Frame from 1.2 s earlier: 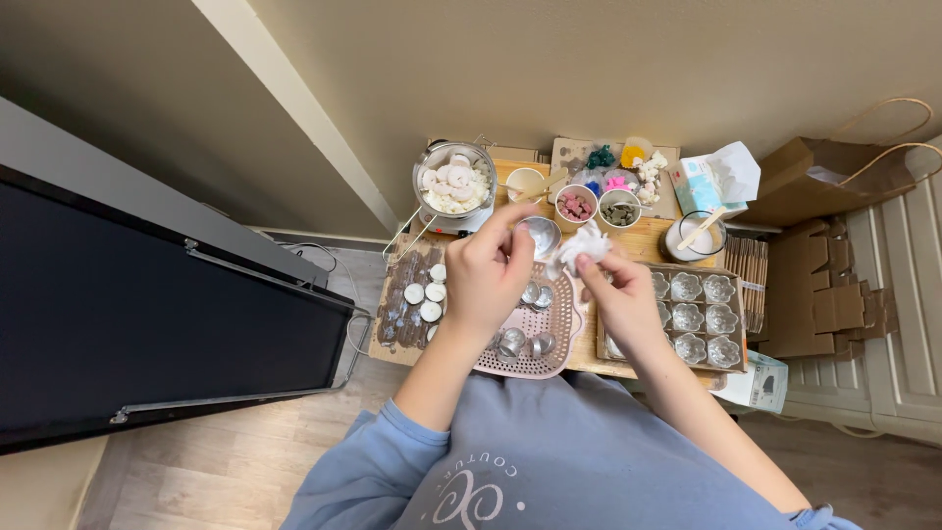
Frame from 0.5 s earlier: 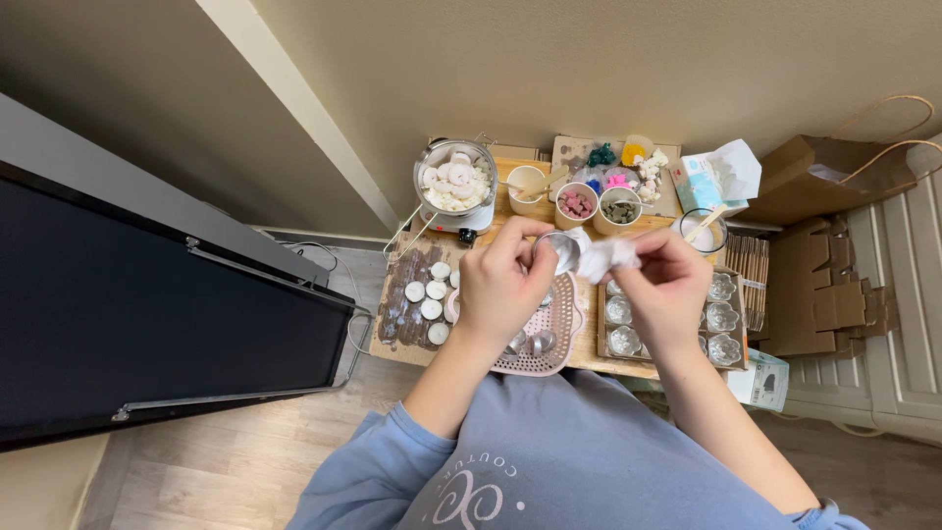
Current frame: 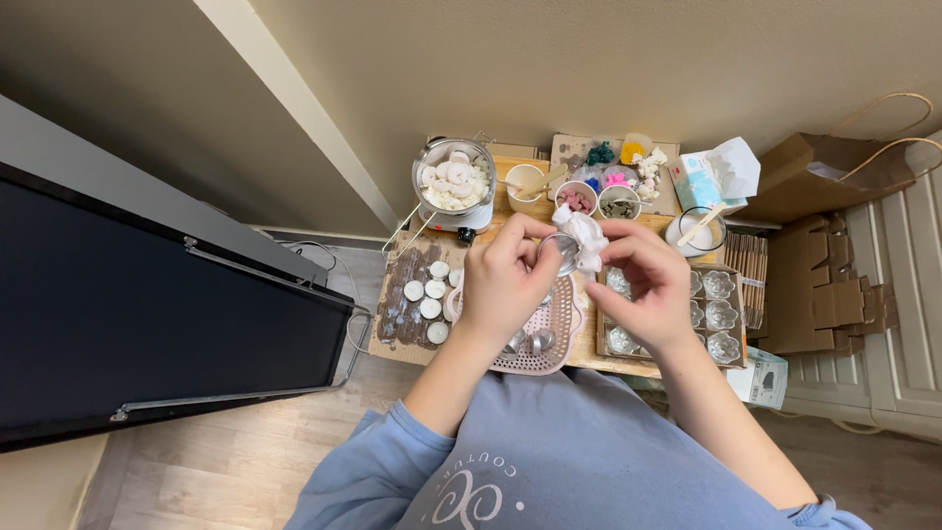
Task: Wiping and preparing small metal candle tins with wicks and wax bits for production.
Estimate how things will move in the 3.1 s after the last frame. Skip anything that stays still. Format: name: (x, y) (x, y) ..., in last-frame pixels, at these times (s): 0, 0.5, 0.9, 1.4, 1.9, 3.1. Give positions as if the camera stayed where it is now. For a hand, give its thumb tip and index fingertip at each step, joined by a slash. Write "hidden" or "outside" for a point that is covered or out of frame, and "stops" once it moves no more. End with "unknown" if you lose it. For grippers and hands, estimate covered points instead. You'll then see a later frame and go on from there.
crumpled white tissue: (581, 236) (577, 237) (583, 235) (573, 235) (571, 237) (570, 251)
left hand: (553, 242)/(545, 240) (567, 252)/(559, 239) (573, 251)/(565, 238) (563, 247)/(546, 244) (560, 242)/(551, 237) (558, 260)/(547, 251)
right hand: (591, 279)/(603, 267) (580, 258)/(580, 244) (579, 249)/(587, 243) (574, 248)/(587, 241) (574, 242)/(575, 248) (576, 259)/(586, 256)

